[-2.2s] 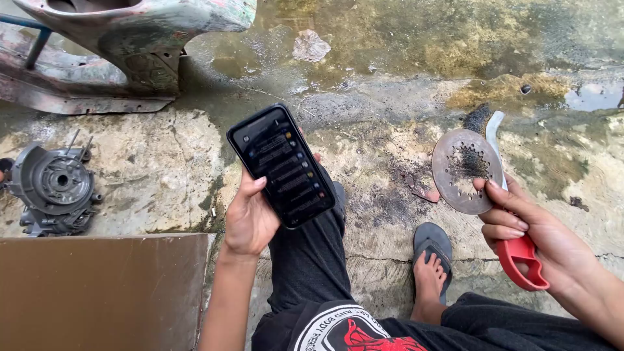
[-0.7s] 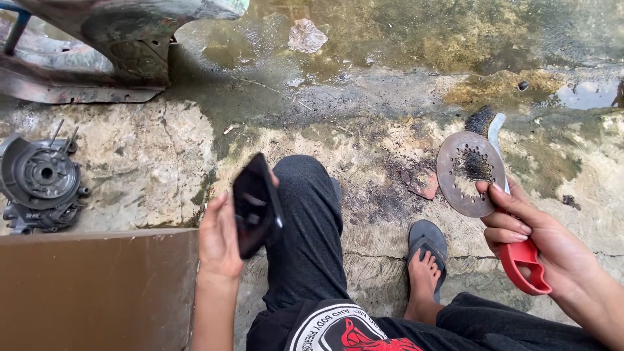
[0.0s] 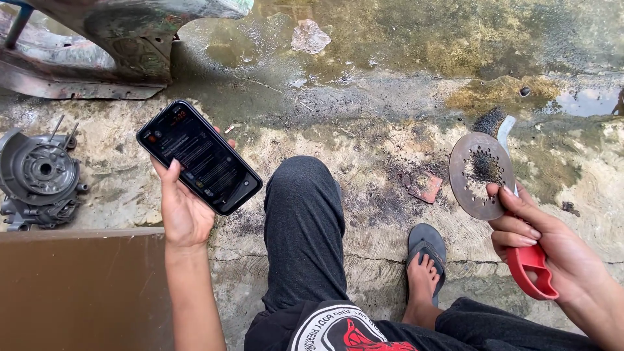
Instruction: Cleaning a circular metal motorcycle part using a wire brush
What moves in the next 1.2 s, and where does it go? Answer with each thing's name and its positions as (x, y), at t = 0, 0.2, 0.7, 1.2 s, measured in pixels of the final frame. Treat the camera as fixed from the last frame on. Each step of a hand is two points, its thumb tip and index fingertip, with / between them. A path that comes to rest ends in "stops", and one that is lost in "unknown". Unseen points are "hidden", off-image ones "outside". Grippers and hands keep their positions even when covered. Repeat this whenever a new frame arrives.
left hand: (177, 161)/(168, 128) (210, 190)/(158, 133) (171, 173)/(169, 132) (191, 184)/(165, 132)

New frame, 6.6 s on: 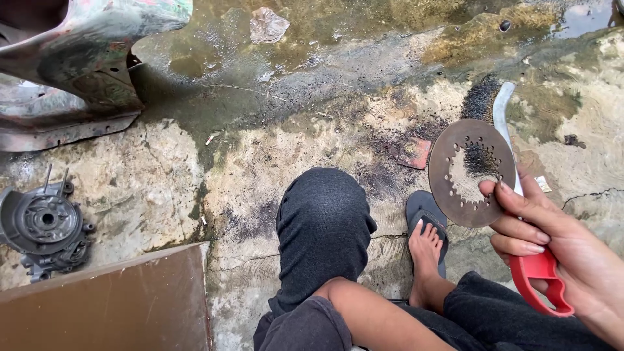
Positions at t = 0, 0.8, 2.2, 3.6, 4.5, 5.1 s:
round toothed metal plate: (472, 174) (482, 177) (413, 154) (405, 162) (410, 164) (411, 165)
wire brush with red handle: (518, 191) (526, 195) (537, 127) (454, 173) (447, 175) (444, 182)
left hand: outside/(334, 348) (376, 338)/(384, 330) (386, 172)/(401, 152) (376, 167)/(398, 155) (382, 169)/(399, 160) (382, 168)/(399, 159)
right hand: (505, 194)/(504, 177) (515, 194)/(516, 183) (539, 164)/(551, 106) (488, 215)/(462, 164) (477, 218)/(454, 169) (477, 224)/(453, 174)

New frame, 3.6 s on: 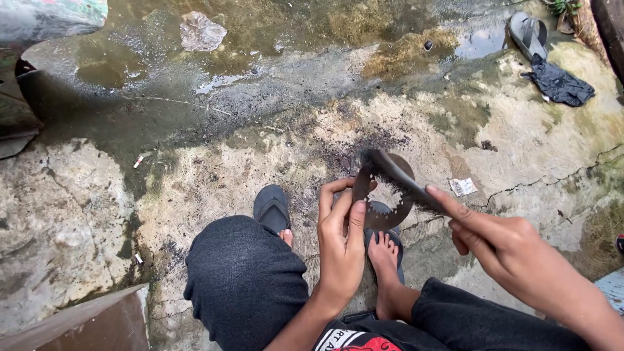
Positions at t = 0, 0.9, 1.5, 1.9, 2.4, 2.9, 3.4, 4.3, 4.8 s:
round toothed metal plate: (384, 192) (387, 192) (387, 193) (387, 192) (390, 195) (390, 198) (389, 196) (421, 204) (409, 202)
wire brush with red handle: (424, 196) (419, 199) (416, 205) (422, 198) (416, 211) (412, 213) (416, 205) (488, 170) (485, 163)
left hand: (357, 200)/(375, 184) (361, 200)/(373, 187) (360, 199)/(373, 186) (361, 198)/(374, 185) (365, 201)/(377, 191) (361, 200)/(374, 194) (358, 199)/(374, 191) (391, 216)/(406, 207) (393, 215)/(401, 208)
right hand: (459, 235)/(431, 187) (450, 239)/(425, 192) (450, 245)/(423, 197) (459, 236)/(432, 191) (455, 246)/(424, 207) (449, 248)/(418, 206) (448, 244)/(422, 197) (464, 211)/(494, 137) (485, 201)/(492, 142)

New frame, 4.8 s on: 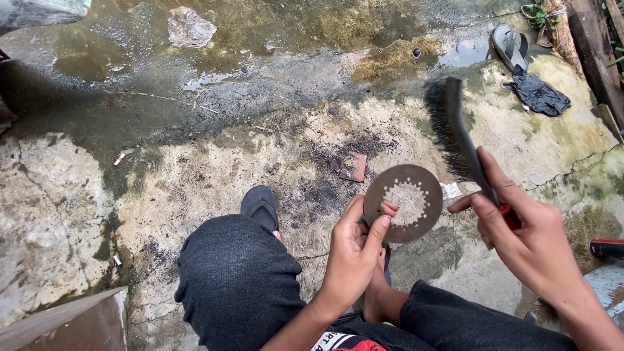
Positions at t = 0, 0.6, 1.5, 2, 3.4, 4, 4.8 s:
round toothed metal plate: (403, 203) (392, 194) (391, 196) (393, 196) stops
wire brush with red handle: (476, 166) (425, 205) (415, 211) (434, 191) (426, 194) stops
left hand: (387, 215)/(394, 208) (379, 209)/(383, 198) (380, 211)/(382, 196) (382, 210)/(389, 202) stops
right hand: (475, 202)/(482, 145) (460, 247)/(435, 200) (453, 251)/(426, 205) (465, 236)/(442, 187) (456, 235)/(435, 189) stops

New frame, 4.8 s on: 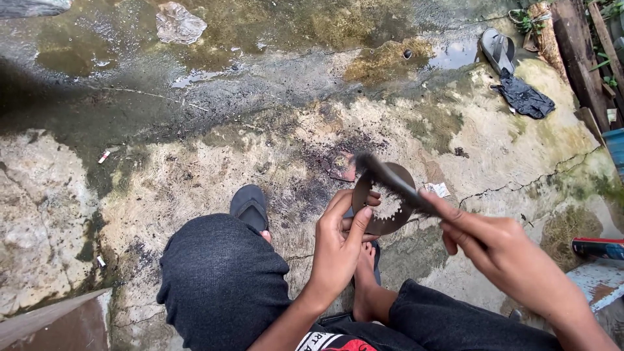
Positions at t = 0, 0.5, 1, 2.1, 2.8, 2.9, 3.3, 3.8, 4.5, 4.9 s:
wire brush with red handle: (414, 197) (400, 217) (411, 207) (408, 202) (414, 194) (407, 200) (400, 212) (415, 198) (402, 211) (405, 209)
left hand: (369, 208)/(379, 201) (368, 210)/(375, 194) (371, 210)/(376, 195) (370, 211)/(374, 192) (372, 211)/(379, 200) (372, 210)/(375, 192) (371, 213)/(364, 182) (374, 211)/(381, 198) (373, 210)/(373, 188) (372, 211)/(374, 191)
right hand: (448, 236)/(425, 190) (433, 252)/(406, 212) (440, 242)/(416, 199) (441, 240)/(417, 196) (444, 234)/(423, 189) (436, 240)/(416, 193) (435, 247)/(409, 206) (441, 237)/(420, 191) (436, 246)/(409, 206) (439, 244)/(413, 201)

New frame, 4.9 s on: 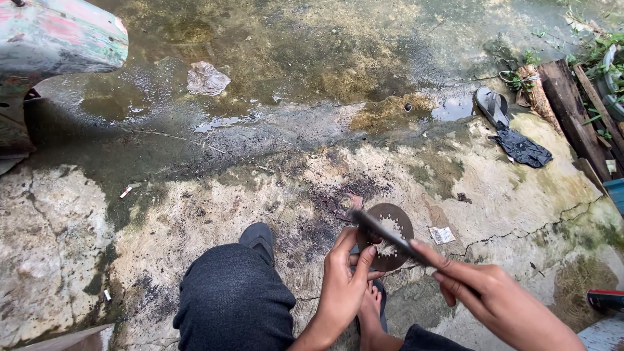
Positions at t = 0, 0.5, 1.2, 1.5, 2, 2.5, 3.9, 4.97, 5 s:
wire brush with red handle: (406, 248) (410, 243) (404, 249) (405, 246) (410, 239) (405, 240) (403, 247) (420, 235) (415, 238)
right hand: (439, 282)/(413, 240) (439, 279)/(415, 236) (435, 282)/(408, 241) (437, 282)/(412, 239) (440, 274)/(416, 231) (436, 277)/(413, 234) (436, 279)/(408, 240) (447, 273)/(423, 231) (445, 275)/(421, 232)

